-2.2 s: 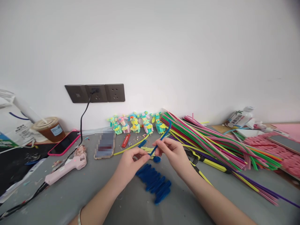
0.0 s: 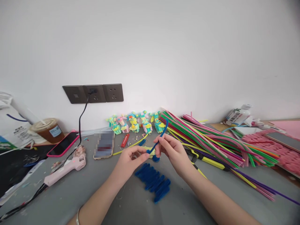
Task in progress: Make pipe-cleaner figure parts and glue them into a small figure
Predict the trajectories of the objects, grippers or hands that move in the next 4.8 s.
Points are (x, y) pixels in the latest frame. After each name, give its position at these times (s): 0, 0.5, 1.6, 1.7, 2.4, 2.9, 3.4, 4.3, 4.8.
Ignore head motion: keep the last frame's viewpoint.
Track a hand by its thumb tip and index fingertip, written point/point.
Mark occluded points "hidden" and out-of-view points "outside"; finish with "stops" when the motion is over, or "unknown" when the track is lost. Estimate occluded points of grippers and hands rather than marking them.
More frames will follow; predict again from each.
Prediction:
blue pipe cleaner: (161, 136) (151, 147) (150, 155) (154, 148) (157, 142) (156, 140) (156, 141) (149, 155) (155, 153)
left hand: (150, 154)/(148, 155) (155, 165)/(156, 171) (152, 170)/(152, 172) (150, 162)/(150, 163) (145, 146)/(142, 151) (148, 153)/(148, 158) (144, 149)/(145, 151) (145, 161)/(147, 165) (148, 151)/(147, 156)
right hand: (158, 137)/(154, 144) (150, 147)/(151, 158) (148, 150)/(148, 161) (154, 141)/(150, 148) (152, 143)/(150, 145) (153, 143)/(154, 152) (157, 137)/(156, 143) (145, 152)/(151, 158) (150, 144)/(153, 156)

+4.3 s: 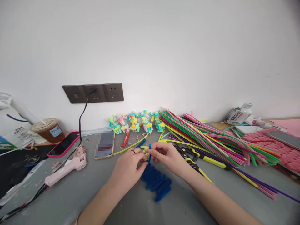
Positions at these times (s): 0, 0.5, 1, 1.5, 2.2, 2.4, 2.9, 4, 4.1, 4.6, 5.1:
blue pipe cleaner: (150, 154) (156, 153) (155, 153) (151, 146) (144, 152) (146, 146) (149, 148) (149, 158) (152, 159) (154, 157) (151, 158)
left hand: (146, 160)/(148, 164) (149, 151)/(148, 155) (147, 155)/(147, 160) (143, 150)/(141, 157) (140, 144)/(142, 150) (139, 141)/(141, 145) (144, 149)/(141, 152) (145, 147)/(145, 153) (146, 148)/(146, 152) (147, 157)/(146, 163) (145, 152)/(146, 156)
right hand: (146, 152)/(152, 158) (151, 143)/(154, 156) (148, 154)/(148, 157) (152, 147)/(149, 147) (144, 152)/(146, 159) (147, 147)/(149, 154) (152, 148)/(150, 153) (147, 151)/(149, 156) (146, 150)/(148, 155) (149, 156)/(147, 158) (147, 155)/(149, 160)

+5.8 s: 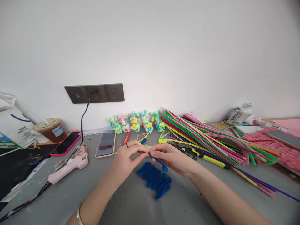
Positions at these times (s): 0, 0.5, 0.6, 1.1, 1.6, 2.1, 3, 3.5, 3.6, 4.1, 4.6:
blue pipe cleaner: (158, 161) (153, 143) (154, 143) (151, 147) (154, 143) (151, 149) (151, 149) (153, 148) (151, 152) (151, 147) (146, 161)
left hand: (146, 153)/(149, 153) (149, 149)/(150, 152) (151, 151)/(151, 152) (151, 159)/(151, 164) (148, 150)/(148, 151) (145, 157)/(147, 159) (148, 159)/(146, 160) (148, 154)/(143, 160) (143, 159)/(144, 163) (147, 152)/(147, 154) (140, 164)/(141, 168)
right hand: (150, 151)/(148, 156) (148, 149)/(148, 150) (148, 148)/(149, 151) (148, 152)/(155, 158) (149, 144)/(153, 151) (148, 151)/(155, 157) (150, 147)/(157, 154) (150, 147)/(157, 154) (150, 154)/(155, 159) (149, 145)/(154, 153) (147, 159)/(152, 163)

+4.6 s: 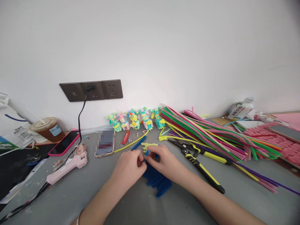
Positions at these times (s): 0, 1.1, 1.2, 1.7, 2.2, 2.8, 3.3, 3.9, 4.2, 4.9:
blue pipe cleaner: (146, 159) (150, 145) (151, 144) (151, 144) (150, 151) (147, 144) (147, 144) (153, 142) (157, 142) (157, 142)
blue pipe cleaner: (137, 145) (137, 145) (137, 145) (137, 145) (137, 145) (137, 145) (137, 145) (137, 145) (137, 145) (135, 137)
left hand: (140, 163)/(141, 166) (146, 148)/(142, 145) (146, 148)/(143, 145) (147, 146)/(147, 150) (145, 156)/(146, 162) (142, 144)/(141, 148) (142, 144)/(141, 145) (133, 149)/(134, 146) (131, 149)/(132, 150) (131, 141)/(133, 145)
right hand: (148, 157)/(152, 162) (149, 143)/(153, 149) (151, 141)/(154, 149) (150, 143)/(149, 149) (146, 153)/(147, 160) (151, 141)/(152, 146) (151, 142)/(154, 145) (157, 139)/(160, 143) (164, 141)/(166, 144) (158, 133)/(157, 137)

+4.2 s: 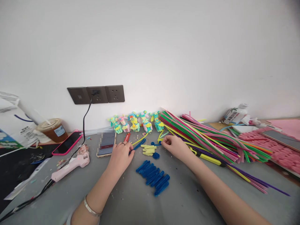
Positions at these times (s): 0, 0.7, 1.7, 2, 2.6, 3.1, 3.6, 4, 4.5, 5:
blue pipe cleaner: (137, 146) (136, 138) (152, 140) (143, 141) (137, 140) stops
left hand: (132, 150)/(132, 151) (131, 142)/(133, 146) (145, 150)/(147, 148) (142, 146)/(144, 151) (133, 144)/(135, 143) (133, 144)/(135, 144) (130, 144)/(133, 141) stops
right hand: (163, 143)/(165, 146) (157, 135)/(157, 138) (156, 136)/(151, 140) (151, 141)/(145, 141) (184, 129)/(185, 126) (188, 125)/(188, 129) (187, 127)/(187, 123) (190, 125)/(186, 124) stops

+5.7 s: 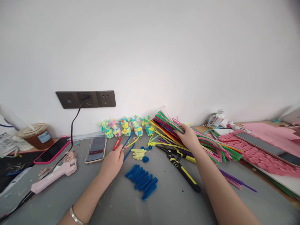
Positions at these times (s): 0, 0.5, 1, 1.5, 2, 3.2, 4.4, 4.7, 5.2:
right hand: (174, 130)/(175, 129) (171, 132)/(176, 130) (173, 131)/(176, 128) (177, 131)/(177, 127) (172, 130)/(171, 130) (173, 135)/(169, 135) (173, 136)/(171, 136) (174, 136)/(170, 135) (175, 137)/(174, 138)

